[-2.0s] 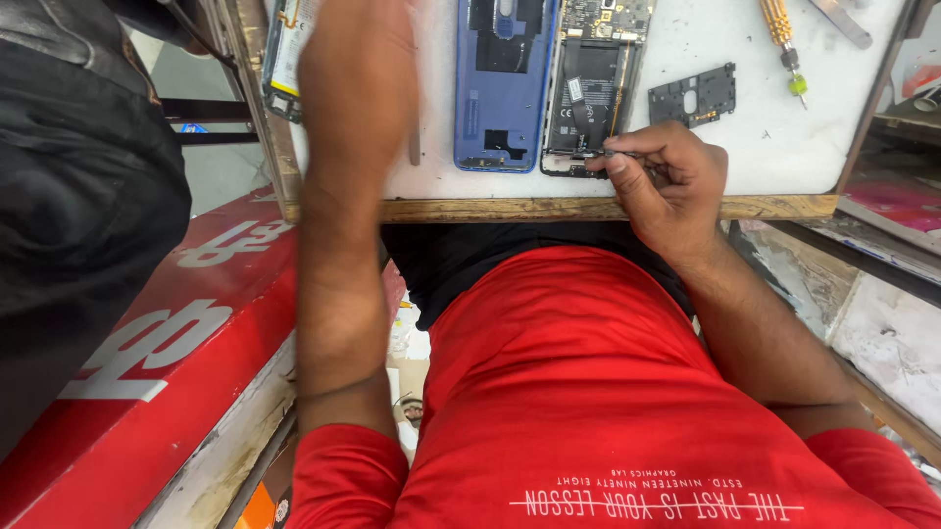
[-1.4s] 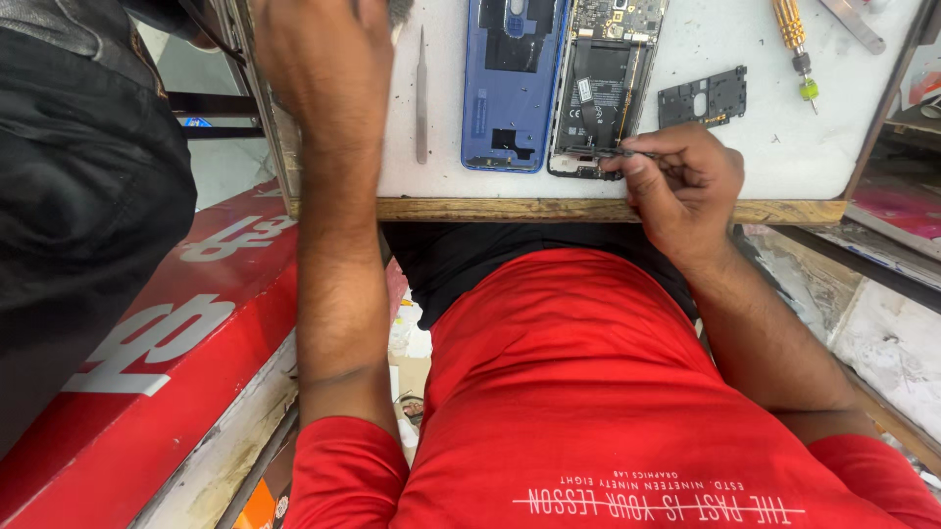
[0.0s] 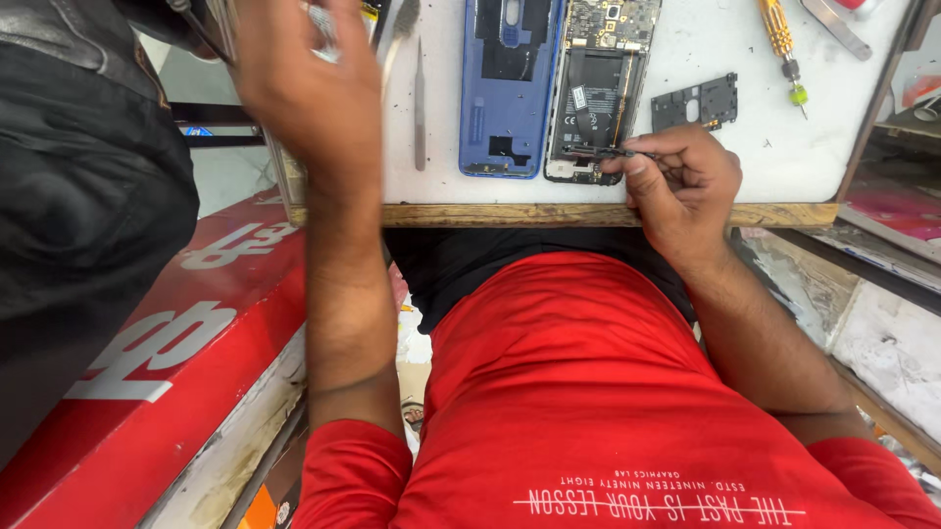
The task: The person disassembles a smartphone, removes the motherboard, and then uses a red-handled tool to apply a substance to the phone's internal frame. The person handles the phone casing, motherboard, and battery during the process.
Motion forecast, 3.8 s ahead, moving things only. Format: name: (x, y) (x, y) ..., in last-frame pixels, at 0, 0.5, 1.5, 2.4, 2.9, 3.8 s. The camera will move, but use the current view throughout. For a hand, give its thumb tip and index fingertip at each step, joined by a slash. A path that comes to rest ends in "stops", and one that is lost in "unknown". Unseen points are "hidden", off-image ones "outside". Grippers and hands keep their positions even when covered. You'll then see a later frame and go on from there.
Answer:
opened phone with yellow-edged silver battery: (326, 29) (344, 26) (320, 90) (351, 90) stops
white toothbrush: (390, 59) (385, 79) (409, 83) (408, 69) stops
left hand: outside/(320, 16) (332, 6)/outside (396, 125)/(345, 84) unknown

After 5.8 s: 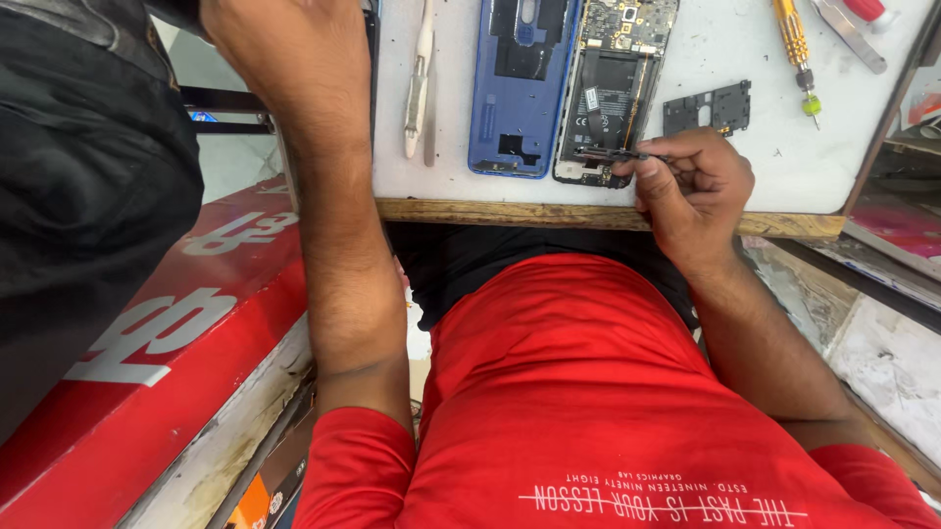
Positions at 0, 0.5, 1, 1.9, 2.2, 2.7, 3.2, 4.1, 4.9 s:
opened phone with black battery and exposed motherboard: (612, 81) (612, 81) (612, 81) (612, 81) (612, 81) (608, 94) (613, 97) (678, 160) (613, 123)
small black plastic speaker cover: (617, 153) (621, 154) (599, 175) (583, 186) (583, 186) (590, 185) (597, 189) (607, 256) (578, 226)
blue phone back cover: (522, 73) (522, 73) (522, 73) (522, 73) (502, 70) stops
left hand: outside outside/(294, 9) (572, 182)/(574, 154) (551, 202)/(546, 185) (523, 181)/(513, 164) (569, 194)/(556, 158) (595, 189)/(554, 179) (602, 261)/(591, 247) (558, 210)/(571, 222)
right hand: (647, 161)/(646, 149) (652, 158)/(651, 149) (636, 167)/(636, 154) (642, 204)/(650, 200) (623, 204)/(636, 189) (616, 196)/(631, 197) (619, 197)/(641, 198) (629, 273)/(624, 250) (604, 235)/(602, 220)

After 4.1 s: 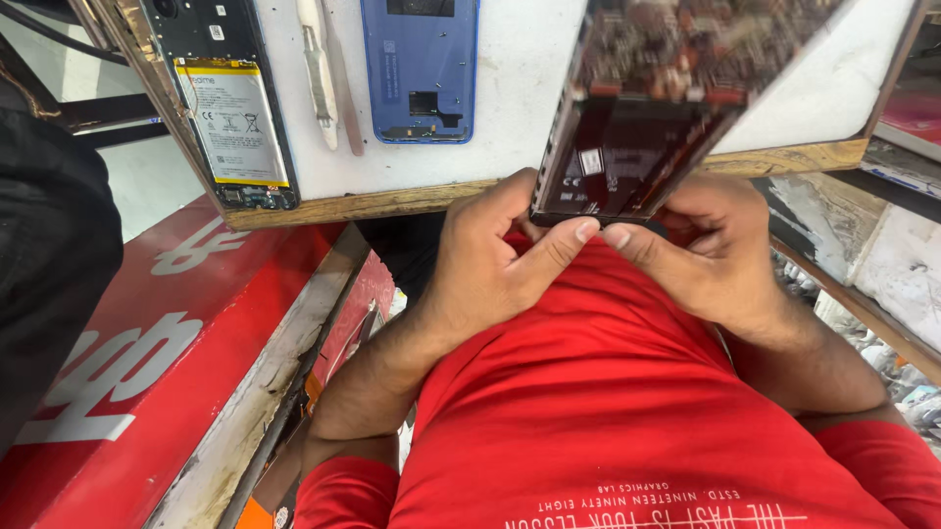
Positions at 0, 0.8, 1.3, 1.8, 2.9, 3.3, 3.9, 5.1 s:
opened phone with black battery and exposed motherboard: (654, 103) (578, 62) (571, 16) (566, 1) stops
small black plastic speaker cover: (591, 219) (556, 188) (565, 138) (553, 114) (547, 134) stops
red-handled precision screwdriver: hidden hidden hidden outside (362, 97) (370, 43) (389, 78) (390, 92)
left hand: (586, 226)/(573, 210) (531, 174)/(550, 183) (544, 127)/(513, 146) (534, 118)/(499, 135) (402, 91)/(278, 53) (409, 32)/outside (432, 63)/(317, 31) (425, 79)/(318, 69)
right hand: (619, 233)/(611, 208) (589, 191)/(585, 173) (675, 85)/(678, 53) outside (586, 120)/(579, 91) (527, 151)/(536, 100) (527, 164)/(536, 118) (526, 176)/(538, 129)

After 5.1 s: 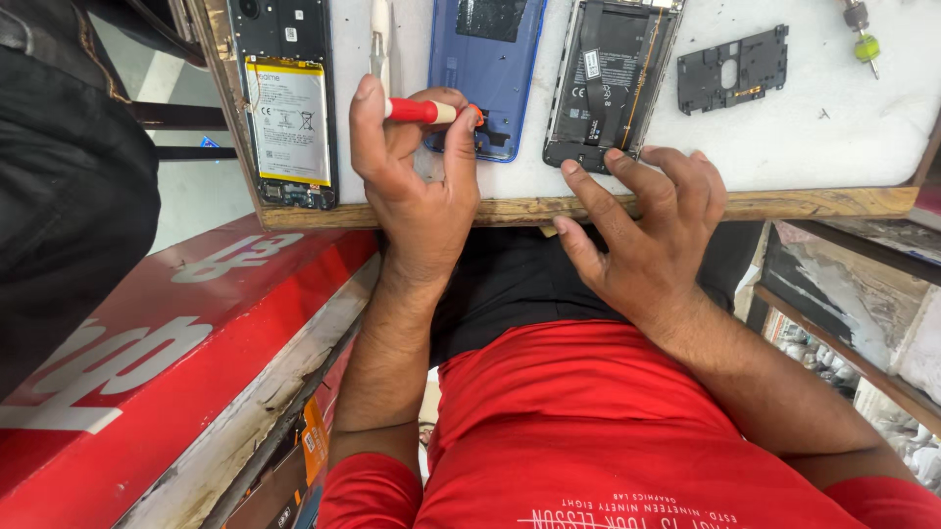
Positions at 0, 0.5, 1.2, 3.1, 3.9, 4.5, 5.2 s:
red-handled precision screwdriver: (435, 112) (249, 47) outside outside (457, 121) (437, 123) (468, 116)
left hand: (465, 114)/(371, 86) (316, 58)/(130, 67) outside outside (484, 119)/(404, 77) (477, 135)/(356, 85) (510, 129)/(397, 72)

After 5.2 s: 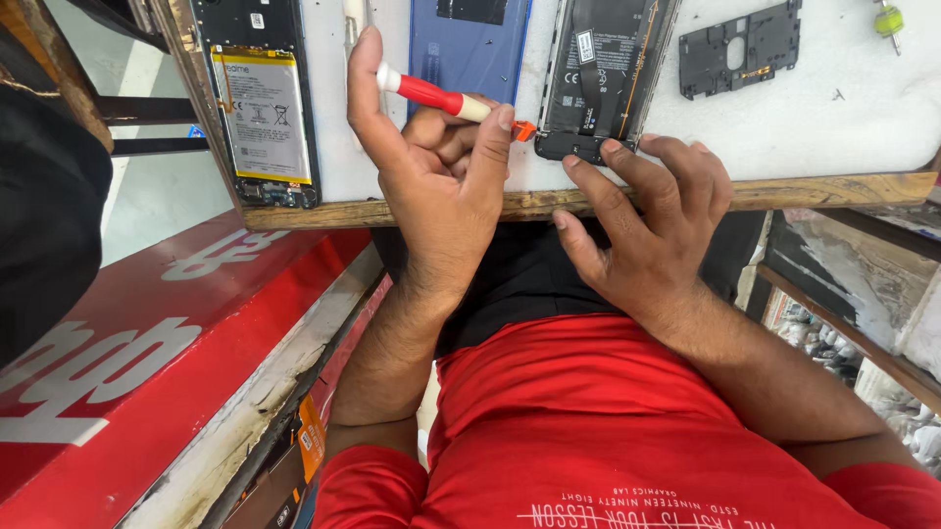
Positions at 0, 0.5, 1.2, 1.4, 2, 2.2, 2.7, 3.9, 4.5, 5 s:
red-handled precision screwdriver: (457, 103) (457, 107) (462, 109) (462, 110) (492, 132) (538, 134) hidden hidden (525, 112) hidden
left hand: (502, 115)/(379, 58) (504, 118)/(378, 64) (508, 116)/(380, 67) (507, 120)/(378, 71) (528, 130)/(458, 94) (563, 142)/(561, 139) (556, 151)/(583, 128) (569, 147)/(604, 118) (569, 152)/(600, 121) (574, 137)/(593, 99)
right hand: (552, 210)/(574, 168) (555, 215)/(573, 168) (555, 213)/(573, 167) (557, 214)/(573, 167) (556, 210)/(574, 161) (558, 203)/(581, 163) (558, 204)/(578, 161) (559, 222)/(585, 153) (560, 225)/(584, 157) (560, 218)/(580, 144)

